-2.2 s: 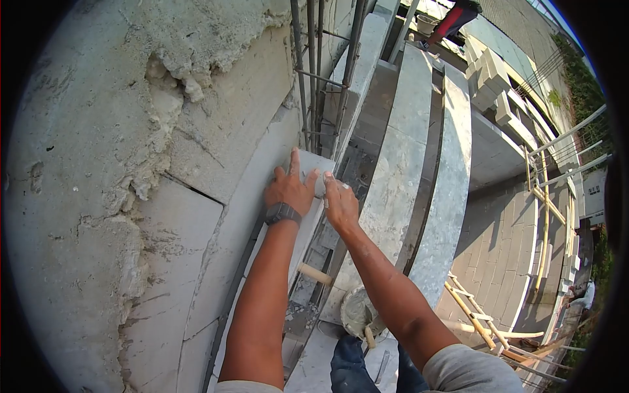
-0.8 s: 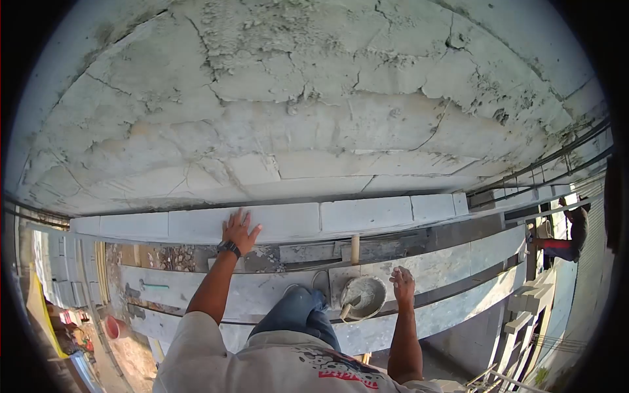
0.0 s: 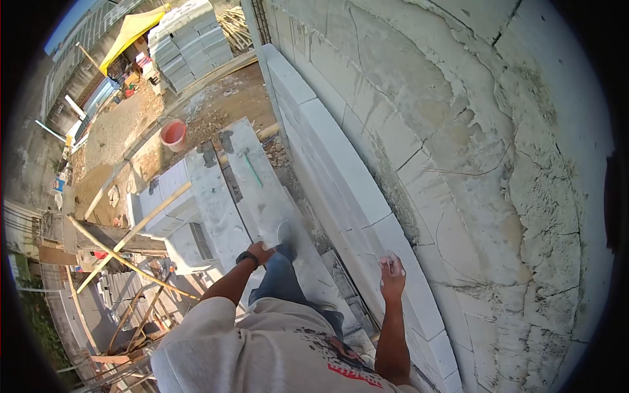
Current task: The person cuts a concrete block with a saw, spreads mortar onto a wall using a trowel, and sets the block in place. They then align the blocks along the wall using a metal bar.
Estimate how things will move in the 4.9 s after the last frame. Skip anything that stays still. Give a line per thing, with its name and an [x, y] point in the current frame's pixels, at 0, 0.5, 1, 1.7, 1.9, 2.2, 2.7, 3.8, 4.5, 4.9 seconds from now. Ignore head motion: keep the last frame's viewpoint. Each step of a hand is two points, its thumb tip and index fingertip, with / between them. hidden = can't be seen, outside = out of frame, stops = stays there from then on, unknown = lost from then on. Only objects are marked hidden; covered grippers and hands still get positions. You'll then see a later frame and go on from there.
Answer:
left hand: [276, 251]/[264, 244] [215, 172]/[209, 174] [239, 109]/[239, 112] [264, 83]/[266, 85] [263, 79]/[266, 79] [261, 77]/[265, 76] [265, 82]/[267, 85] [266, 83]/[268, 85] [268, 82]/[270, 84] [268, 78]/[269, 82]
right hand: [383, 262]/[387, 255] [325, 158]/[346, 156] [274, 104]/[278, 105] [273, 88]/[273, 89] stops

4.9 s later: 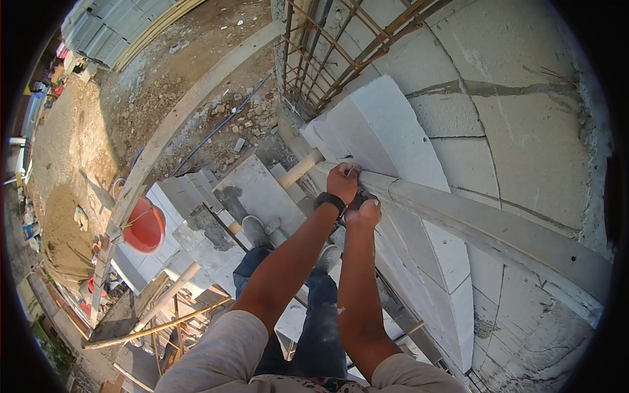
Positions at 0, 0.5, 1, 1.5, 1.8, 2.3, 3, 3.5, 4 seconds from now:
left hand: [359, 166]/[357, 171] [357, 166]/[356, 172] [354, 167]/[354, 166] [351, 164]/[351, 161] [356, 157]/[356, 153] [360, 173]/[365, 169] [361, 171]/[364, 169] [360, 169]/[361, 166] [355, 165]/[355, 162]
right hand: [374, 191]/[369, 184] [373, 195]/[371, 188] [364, 212]/[354, 209] [381, 209]/[376, 205] [387, 213]/[381, 208] [400, 217]/[394, 212] [382, 197]/[377, 196] [393, 204]/[384, 204] [394, 207]/[388, 206]

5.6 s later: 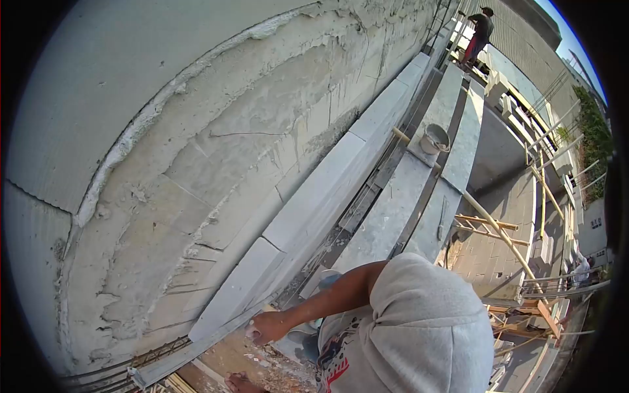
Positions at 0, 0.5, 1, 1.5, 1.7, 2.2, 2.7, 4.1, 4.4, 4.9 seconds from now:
left hand: [229, 374]/[232, 374] [219, 374]/[224, 377] [234, 363]/[233, 360] [188, 343]/[179, 336] [202, 339]/[200, 333] [211, 346]/[210, 343] [210, 348]/[212, 346] [214, 345]/[208, 343] [216, 347]/[210, 344] [213, 346]/[204, 343]
right hand: [258, 343]/[256, 338] [231, 377]/[230, 371] [238, 352]/[240, 346] [194, 326]/[197, 324] [203, 333]/[205, 331] [214, 338]/[209, 334] [223, 357]/[212, 337] [202, 332]/[204, 327] [196, 335]/[196, 334] [199, 336]/[197, 335]

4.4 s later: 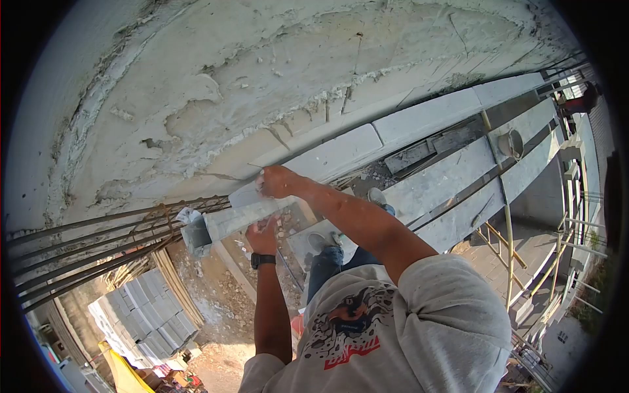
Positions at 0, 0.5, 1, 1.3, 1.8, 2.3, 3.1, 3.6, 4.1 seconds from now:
right hand: [263, 195]/[262, 194] [264, 197]/[261, 195] [275, 218]/[263, 198] [269, 235]/[261, 196] [275, 227]/[275, 201] [278, 225]/[282, 209] [279, 219]/[281, 208] stops

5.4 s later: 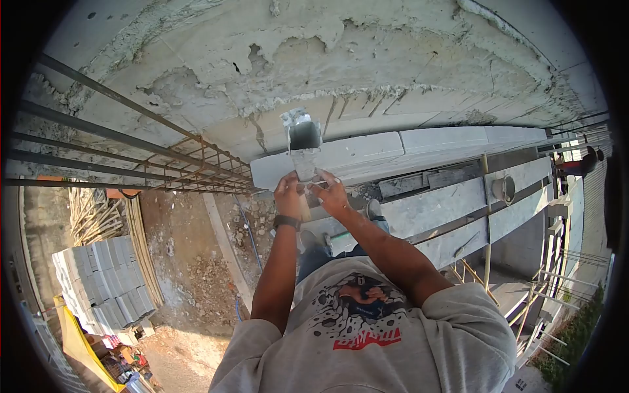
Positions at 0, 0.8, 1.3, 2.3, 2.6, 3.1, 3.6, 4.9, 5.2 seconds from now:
thin tie wire: hidden hidden hidden hidden hidden hidden hidden [337, 154] [349, 204]
left hand: [292, 178]/[294, 175] [289, 178]/[287, 172] [290, 174]/[287, 168] [294, 195]/[293, 193] [300, 191]/[299, 189] [296, 190]/[293, 186] [296, 165]/[294, 166] [279, 187]/[277, 183] [296, 212]/[293, 208]
right hand: [310, 187]/[313, 172] [305, 184]/[312, 168] [305, 184]/[312, 167] [322, 199]/[322, 195] [313, 178]/[311, 177] [305, 201]/[304, 201] [325, 168]/[324, 159] [332, 156]/[331, 160] [352, 210]/[350, 206]

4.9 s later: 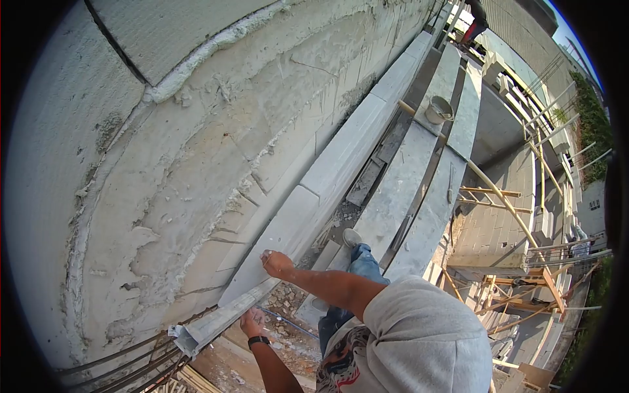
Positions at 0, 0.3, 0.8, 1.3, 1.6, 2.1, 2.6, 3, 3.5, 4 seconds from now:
long square metal bar: [221, 318] [221, 318] [221, 318] [222, 314] [218, 314] [217, 319] [221, 305] stops
thin tie wire: [264, 253] [297, 295] [204, 274] [213, 294] [221, 293] [214, 298] [226, 287] [227, 291] stops
left hand: [249, 310]/[246, 306] [273, 321]/[270, 317] [213, 324]/[207, 315] [213, 307]/[210, 297] [214, 311]/[210, 302] [217, 318]/[214, 311] [243, 316]/[229, 311] [256, 306]/[240, 310] [256, 302]/[242, 310] [257, 301]/[245, 312]
right hand: [261, 260]/[265, 261] [302, 299]/[300, 295] [222, 277]/[221, 273] [223, 301]/[223, 300] [229, 296]/[229, 289] [229, 294]/[225, 292] [227, 290]/[229, 286] [226, 295]/[228, 290] stops

